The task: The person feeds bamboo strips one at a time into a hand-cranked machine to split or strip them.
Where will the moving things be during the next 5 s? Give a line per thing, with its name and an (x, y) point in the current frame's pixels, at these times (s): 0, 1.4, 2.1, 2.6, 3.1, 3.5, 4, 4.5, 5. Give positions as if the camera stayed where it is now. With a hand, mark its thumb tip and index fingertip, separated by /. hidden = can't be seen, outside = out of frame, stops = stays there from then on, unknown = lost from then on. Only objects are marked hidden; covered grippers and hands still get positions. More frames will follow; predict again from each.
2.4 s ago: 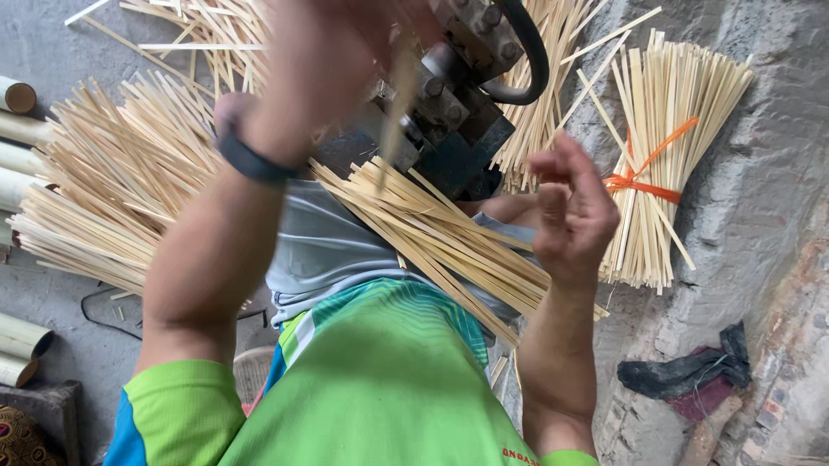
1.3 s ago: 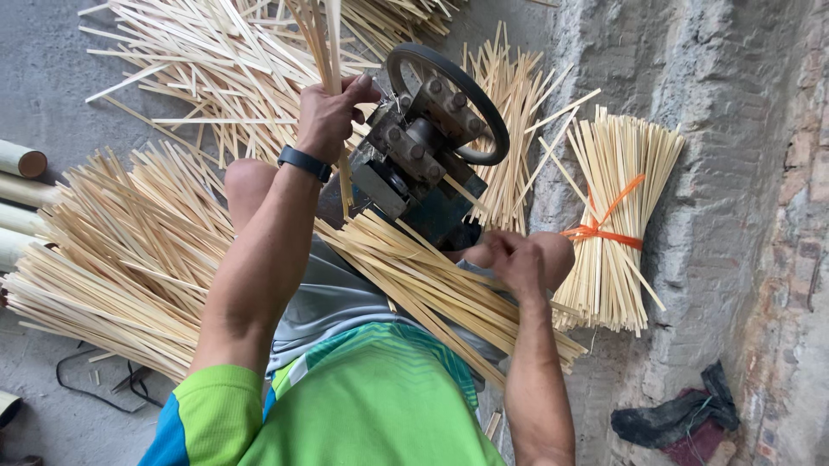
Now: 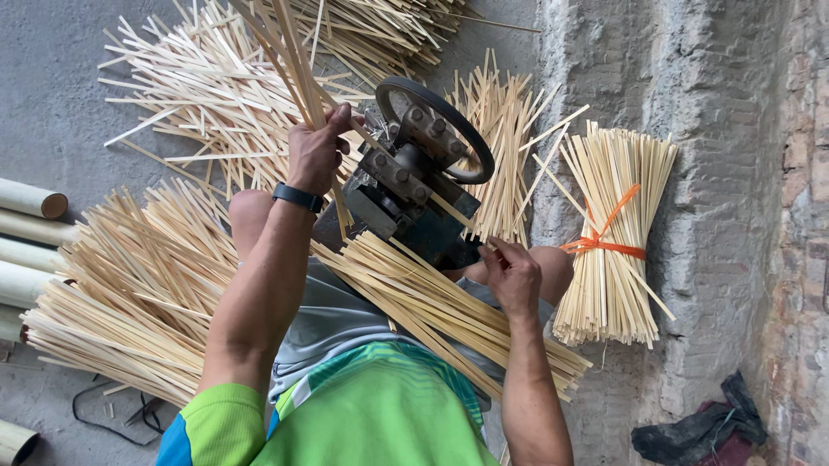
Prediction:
handful of bamboo strips: (301, 84) (307, 93) (242, 82) (251, 106) (307, 97) (196, 58) (383, 114) (267, 100) (302, 108)
single bamboo strip: hidden hidden hidden (506, 279) (449, 209) (301, 77) (471, 155) (508, 253) hidden
left hand: (346, 108)/(354, 117) (350, 117)/(351, 127) (248, 53)/(274, 61) (279, 95)/(290, 107) (352, 110)/(354, 119) outside (416, 146)/(436, 143) (306, 105)/(314, 114) (340, 111)/(344, 125)
right hand: (479, 248)/(488, 237) (473, 228)/(475, 228) (467, 288)/(468, 277) (510, 280)/(510, 276) (480, 233)/(484, 236) (477, 240)/(482, 235) (506, 232)/(503, 225) (508, 253)/(513, 259) (454, 291)/(459, 282)

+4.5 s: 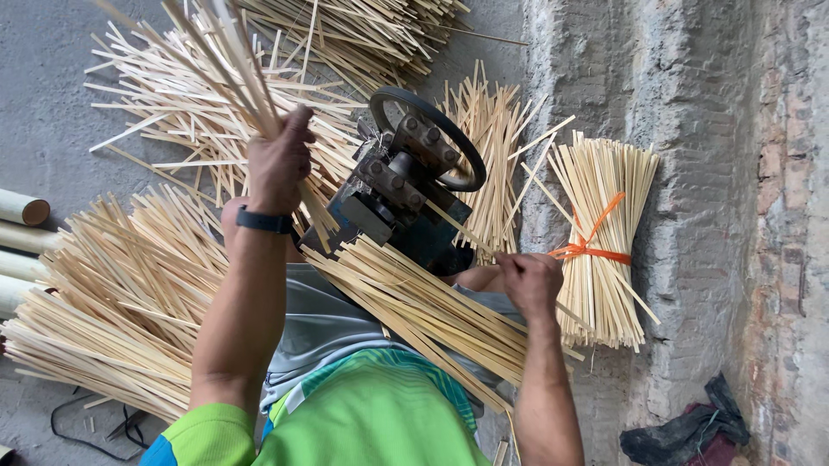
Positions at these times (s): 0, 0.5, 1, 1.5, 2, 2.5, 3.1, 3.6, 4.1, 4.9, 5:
handful of bamboo strips: (259, 104) (294, 112) (273, 108) (294, 112) (277, 85) (476, 134) (264, 102) (317, 105) (281, 111) (298, 102) (271, 81)
single bamboo strip: hidden hidden (518, 278) (503, 262) (332, 115) (420, 192) (500, 262) hidden hidden hidden hidden
single bamboo strip: hidden hidden hidden hidden hidden hidden hidden hidden (499, 291) (349, 133) (320, 107)
left hand: (299, 109)/(306, 118) (332, 115)/(336, 129) (309, 106)/(315, 115) (340, 124)/(340, 134) (311, 82)/(319, 92) (468, 203)/(472, 204) (308, 102)/(316, 112) (352, 118)/(352, 126) (315, 115)/(317, 122) (333, 106)/(338, 117) (300, 75)/(307, 86)
right hand: (499, 257)/(503, 263) (446, 294)/(451, 286) (503, 273)/(504, 269) (488, 253)/(492, 249) (469, 249)/(479, 237) (492, 215)/(488, 199) (507, 268)/(510, 274) (464, 279)/(465, 274) (498, 293)/(498, 288) (472, 252)/(478, 244) (472, 253)/(477, 246)

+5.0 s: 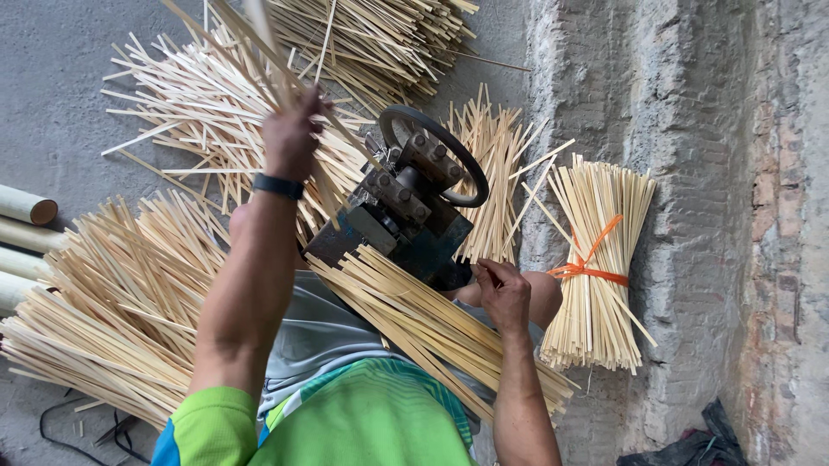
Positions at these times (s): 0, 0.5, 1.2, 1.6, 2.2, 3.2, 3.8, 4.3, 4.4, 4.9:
handful of bamboo strips: (285, 93) (267, 98) (212, 122) (260, 126) (321, 122) (303, 121) (514, 164) (255, 116) (263, 122) (321, 119)
single bamboo strip: hidden hidden (490, 311) (521, 292) (362, 150) hidden hidden hidden hidden hidden
single bamboo strip: hidden hidden hidden hidden hidden (435, 225) (487, 267) (526, 299) (519, 293) hidden
left hand: (313, 88)/(319, 99) (279, 73)/(308, 81) (241, 112)/(246, 125) (294, 125)/(299, 128) (352, 127)/(358, 135) (340, 125)/(344, 134) (467, 240)/(470, 239) (298, 105)/(310, 112) (308, 121)/(314, 128) (355, 121)/(360, 132)
right hand: (474, 266)/(480, 259) (450, 271)/(455, 261) (488, 306)/(486, 300) (505, 281)/(511, 275) (469, 299)/(473, 294) (475, 266)/(476, 265) (496, 239)/(489, 223) (523, 297)/(523, 305) (510, 283)/(512, 289) (468, 289)/(469, 284)

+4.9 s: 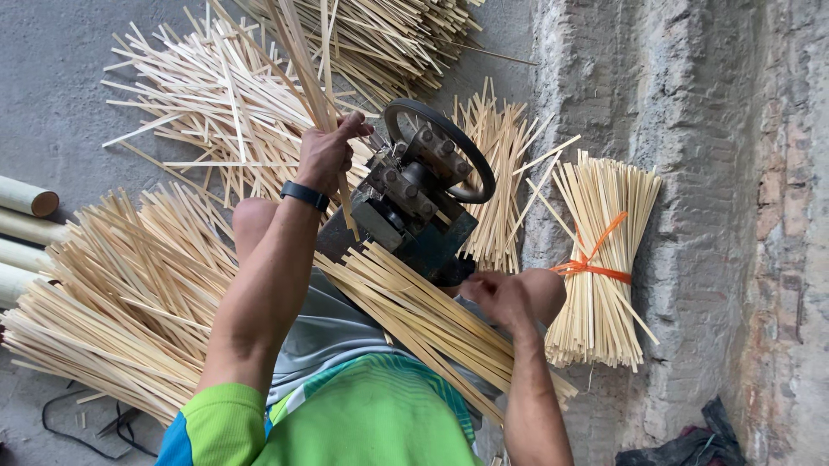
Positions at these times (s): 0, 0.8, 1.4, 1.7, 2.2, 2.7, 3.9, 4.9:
handful of bamboo strips: (321, 110) (266, 73) (281, 112) (272, 84) (534, 184) (276, 105) (284, 108) (554, 148)
single bamboo strip: hidden (530, 296) (451, 225) (342, 116) (447, 208) (531, 282) hidden hidden
left hand: (356, 113)/(361, 124) (255, 47)/(287, 60) (322, 123)/(320, 128) (313, 77)/(318, 90) (442, 254)/(435, 252) (323, 111)/(325, 122) (327, 113)/(328, 122) (475, 237)/(478, 236)
right hand: (469, 284)/(470, 278) (517, 288)/(518, 282) (486, 262)/(489, 258) (473, 268)/(477, 265) (461, 253)/(475, 230) (503, 258)/(509, 263) (485, 260)/(491, 253) (504, 232)/(495, 213)

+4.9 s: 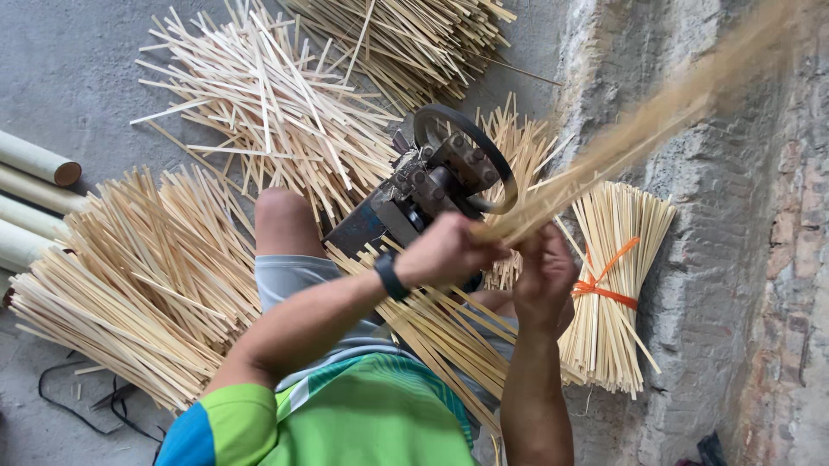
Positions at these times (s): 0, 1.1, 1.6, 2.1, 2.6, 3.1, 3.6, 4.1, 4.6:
handful of bamboo strips: (583, 168) (356, 114) (311, 102) (357, 112) (295, 57) (393, 123) (316, 113) (329, 113) (395, 125)
single bamboo strip: hidden hidden (519, 317) (475, 248) (376, 108) (542, 261) (515, 290) hidden hidden
left hand: (496, 246)/(499, 246) (391, 125)/(389, 131) (350, 112)/(352, 125) (390, 131)/(390, 139) (331, 35)/(344, 50) (415, 151)/(429, 153) (354, 123)/(355, 133) (366, 132)/(359, 147) (411, 152)/(416, 168)
right hand: (527, 244)/(518, 226) (488, 275)/(491, 272) (520, 321)/(518, 318) (494, 271)/(495, 272) (484, 274)/(488, 262) (547, 296)/(543, 295) (535, 307)/(534, 307) (465, 318)/(468, 312) (510, 334)/(513, 326)

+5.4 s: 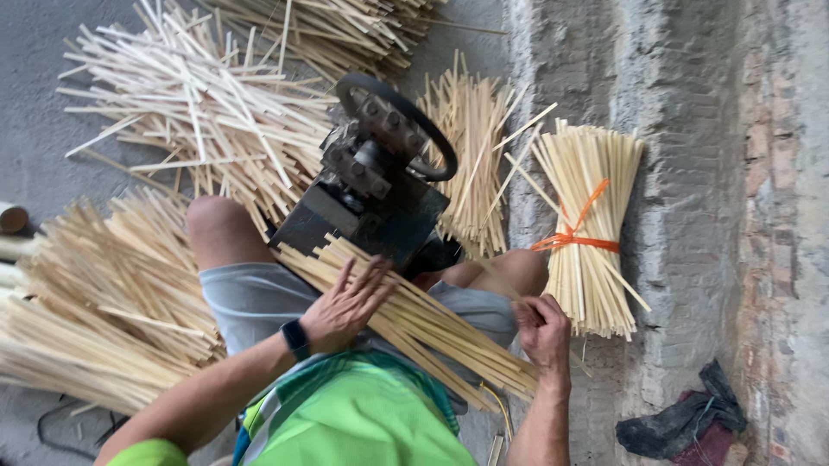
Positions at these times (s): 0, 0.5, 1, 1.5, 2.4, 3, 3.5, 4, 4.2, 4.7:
loose bundle of yellow bamboo strips: (408, 317) (411, 310) (436, 288) (416, 282) (408, 303) stops
single bamboo strip: hidden hidden (160, 297) (402, 307) (507, 270) (284, 84) (451, 231) (502, 255) (427, 205) (237, 62)
left hand: (373, 326)/(402, 273) (356, 329)/(363, 308) (78, 308)/(102, 274) (332, 250)/(309, 234) (280, 95)/(261, 76) (302, 93)/(307, 83) (430, 225)/(445, 207) (296, 85)/(292, 76) (322, 99)/(314, 92) (249, 59)/(271, 60)
right hand: (503, 310)/(512, 307) (413, 336)/(446, 287) (448, 306)/(455, 280) (438, 284)/(441, 273) (502, 263)/(506, 259) (463, 240)/(473, 240) (464, 252)/(487, 222) (478, 241)/(484, 236) (462, 238)/(468, 228) (467, 295)/(469, 287)

